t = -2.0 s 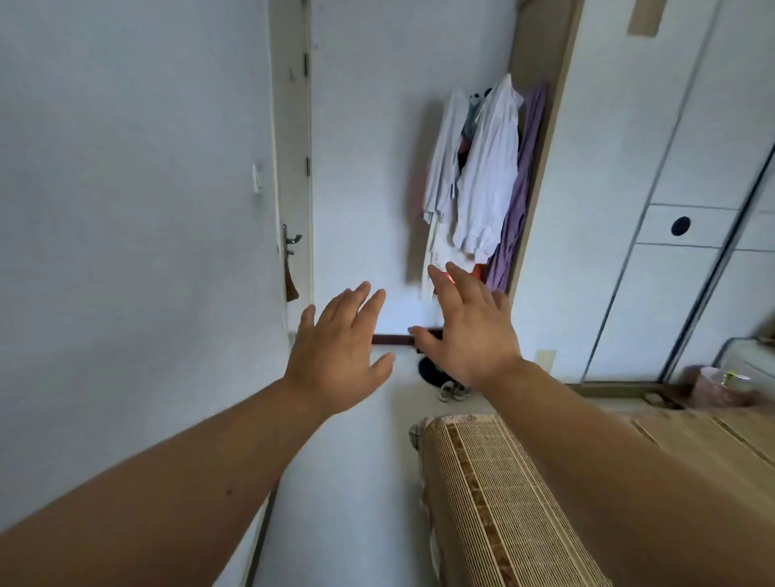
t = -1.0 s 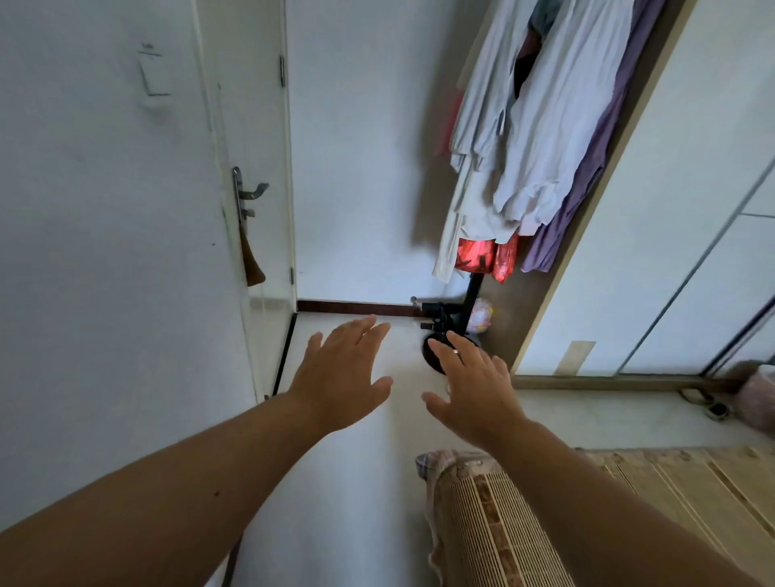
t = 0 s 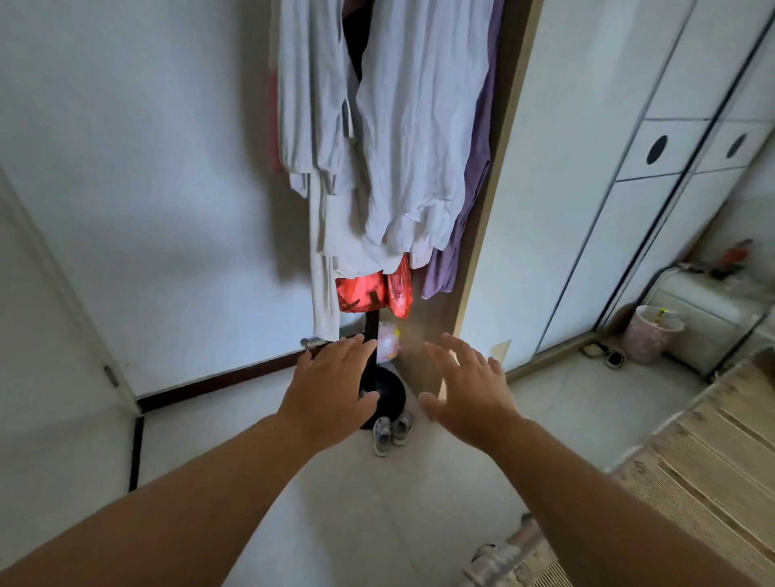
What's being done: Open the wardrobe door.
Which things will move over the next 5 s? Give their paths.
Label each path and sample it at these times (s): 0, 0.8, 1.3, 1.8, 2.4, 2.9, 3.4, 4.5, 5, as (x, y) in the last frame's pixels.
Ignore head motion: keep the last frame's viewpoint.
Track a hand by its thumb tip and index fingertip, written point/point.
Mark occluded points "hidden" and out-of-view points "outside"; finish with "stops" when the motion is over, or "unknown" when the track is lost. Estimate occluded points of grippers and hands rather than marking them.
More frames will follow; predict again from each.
white sliding wardrobe door: (569, 182) (569, 182) (569, 182) (569, 182) (569, 182) (569, 182) (567, 41) (585, 34) (636, 16)
left hand: (377, 385)/(374, 332) (470, 281)/(484, 256) (578, 259)/(588, 236) (627, 233)/(631, 218) (637, 183)/(640, 165) (639, 125)/(636, 105) (594, 64)/(581, 35) (579, 35)/(572, 7) (595, 27)/(584, 9)
right hand: (419, 390)/(425, 337) (493, 288)/(511, 264) (596, 270)/(612, 250) (636, 244)/(648, 225) (640, 182)/(648, 162) (637, 113)/(642, 91) (589, 69)/(598, 30) (601, 55)/(603, 25) (628, 58)/(631, 33)

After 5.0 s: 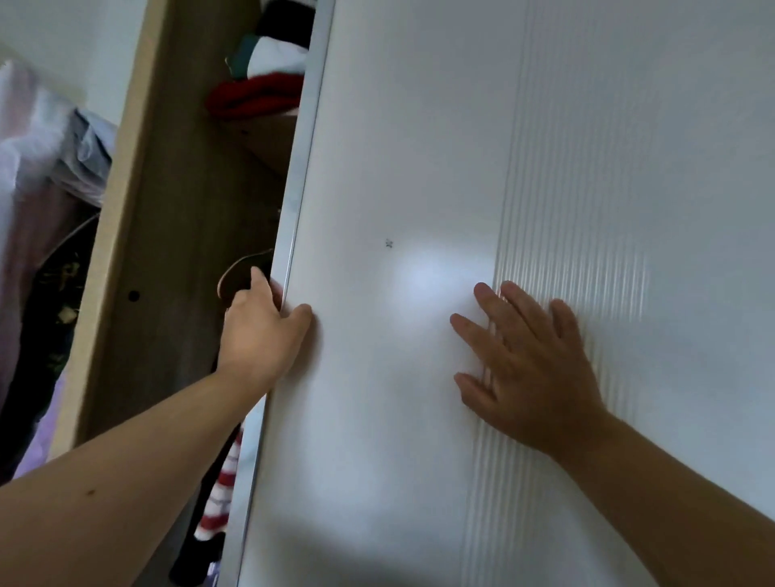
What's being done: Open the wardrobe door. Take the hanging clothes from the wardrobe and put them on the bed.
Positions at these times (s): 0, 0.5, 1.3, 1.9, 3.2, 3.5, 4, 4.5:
white sliding wardrobe door: (545, 290) (682, 273) outside (773, 276) hidden hidden hidden hidden
white tank top on pink hanger: hidden hidden hidden hidden (191, 358) (222, 352) (220, 340) (213, 328)
left hand: (303, 301)/(262, 272) (451, 337)/(440, 300) (651, 361)/(608, 293) (620, 403)/(580, 313) (139, 241)/(113, 183) (140, 239)/(116, 189) (134, 241)/(111, 186) (138, 246)/(107, 190)
right hand: (463, 373)/(466, 320) (496, 310)/(514, 254) (624, 312)/(639, 251) (616, 328)/(628, 279) (218, 268)/(230, 257) (253, 260)/(261, 271) (275, 236)/(279, 243) (268, 216)/(273, 222)

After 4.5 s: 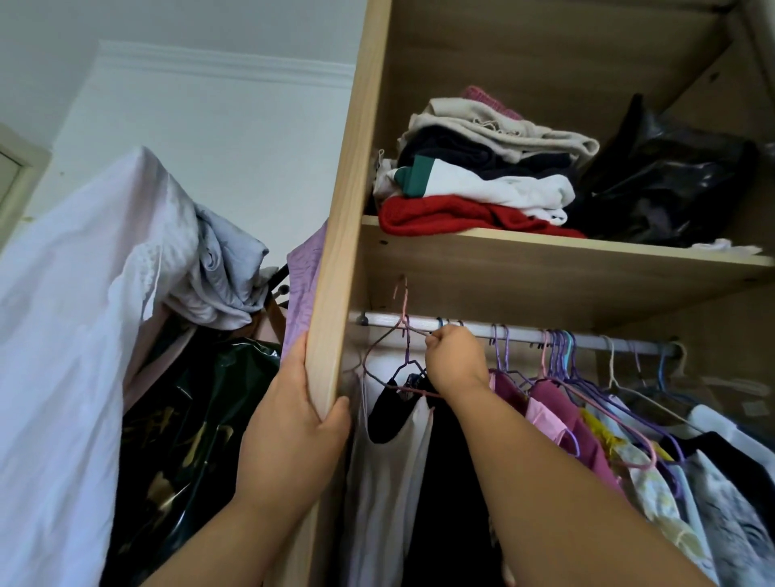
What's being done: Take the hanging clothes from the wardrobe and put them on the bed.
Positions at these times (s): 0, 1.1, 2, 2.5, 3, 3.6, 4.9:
left hand: (348, 396)/(312, 322) outside/(702, 583) unknown

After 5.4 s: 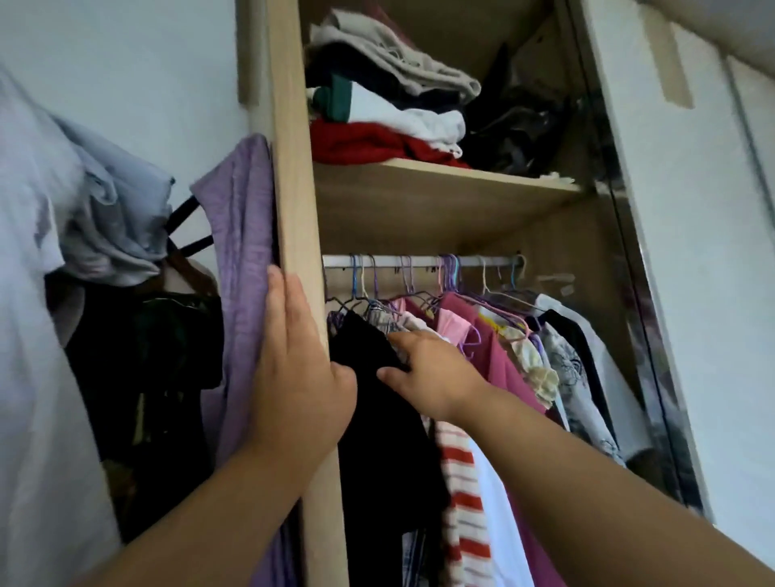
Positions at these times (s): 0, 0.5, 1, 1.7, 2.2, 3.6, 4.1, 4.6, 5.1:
black T-shirt on purple hanger: (381, 448) (368, 434) (372, 412) (434, 422) outside hidden hidden hidden hidden
left hand: (329, 363)/(285, 269) (331, 345)/(271, 274) (328, 339)/(268, 273) (334, 353)/(277, 288) (542, 431)/(524, 415) unknown
right hand: (379, 369)/(386, 336) (371, 333)/(367, 333) (389, 291)/(385, 291) (503, 298)/(495, 305) outside unknown

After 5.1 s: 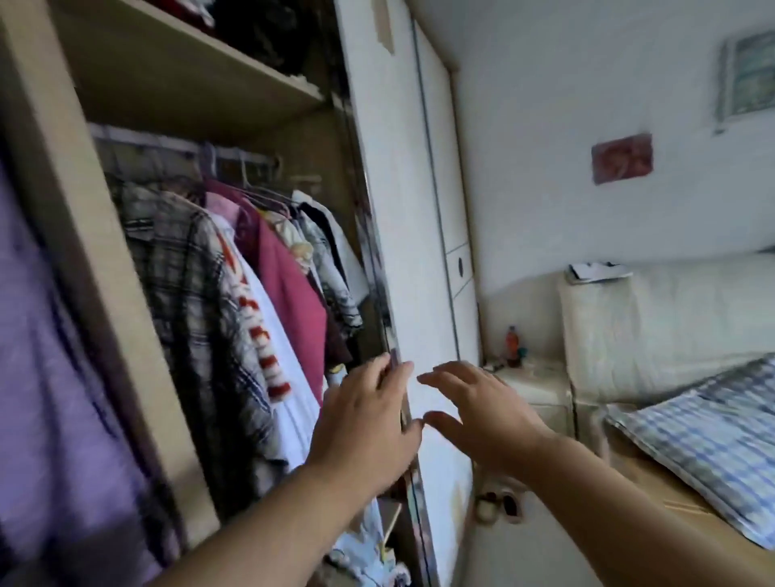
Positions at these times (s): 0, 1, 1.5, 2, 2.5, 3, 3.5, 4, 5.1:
plaid shirt on blue hanger: (200, 351) (162, 306) (144, 278) (256, 285) (421, 365) (532, 562) outside hidden hidden
left hand: (426, 408)/(416, 344) (94, 176)/(1, 59) (100, 177)/(16, 58) (158, 203)/(117, 127) (290, 297)/(289, 279) (473, 432)/(467, 436) outside outside outside/(763, 522)
right hand: (418, 410)/(410, 366) (174, 214)/(167, 219) (166, 198)/(154, 200) (279, 193)/(274, 203) (462, 274)/(458, 279) (736, 569)/outside unknown

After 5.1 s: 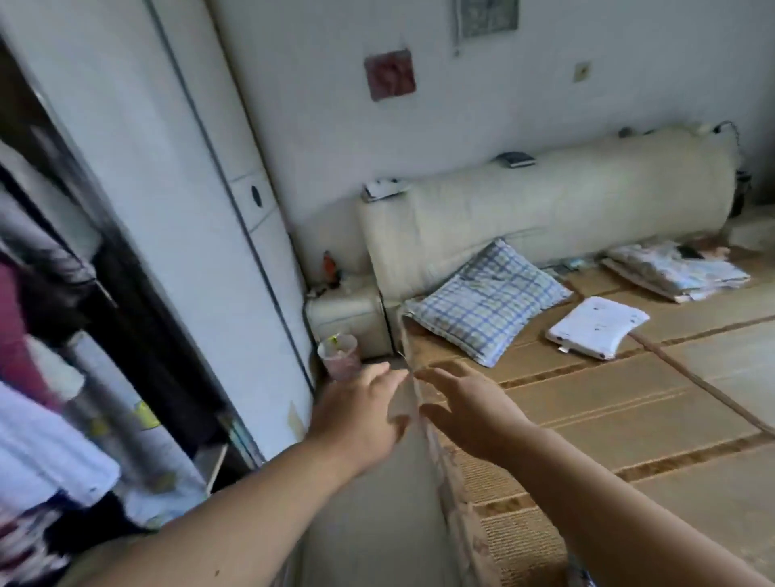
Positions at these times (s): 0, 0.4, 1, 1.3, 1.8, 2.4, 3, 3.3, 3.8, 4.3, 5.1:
red and white striped shirt on hanger: outside outside outside outside outside outside (153, 339) (256, 415) outside outside outside
left hand: (413, 407)/(410, 357) outside unknown
right hand: (417, 403)/(407, 365) outside outside outside outside outside (174, 207)/(161, 219) (314, 307)/(321, 313) (654, 568)/(651, 585) outside (700, 554)/(688, 512)

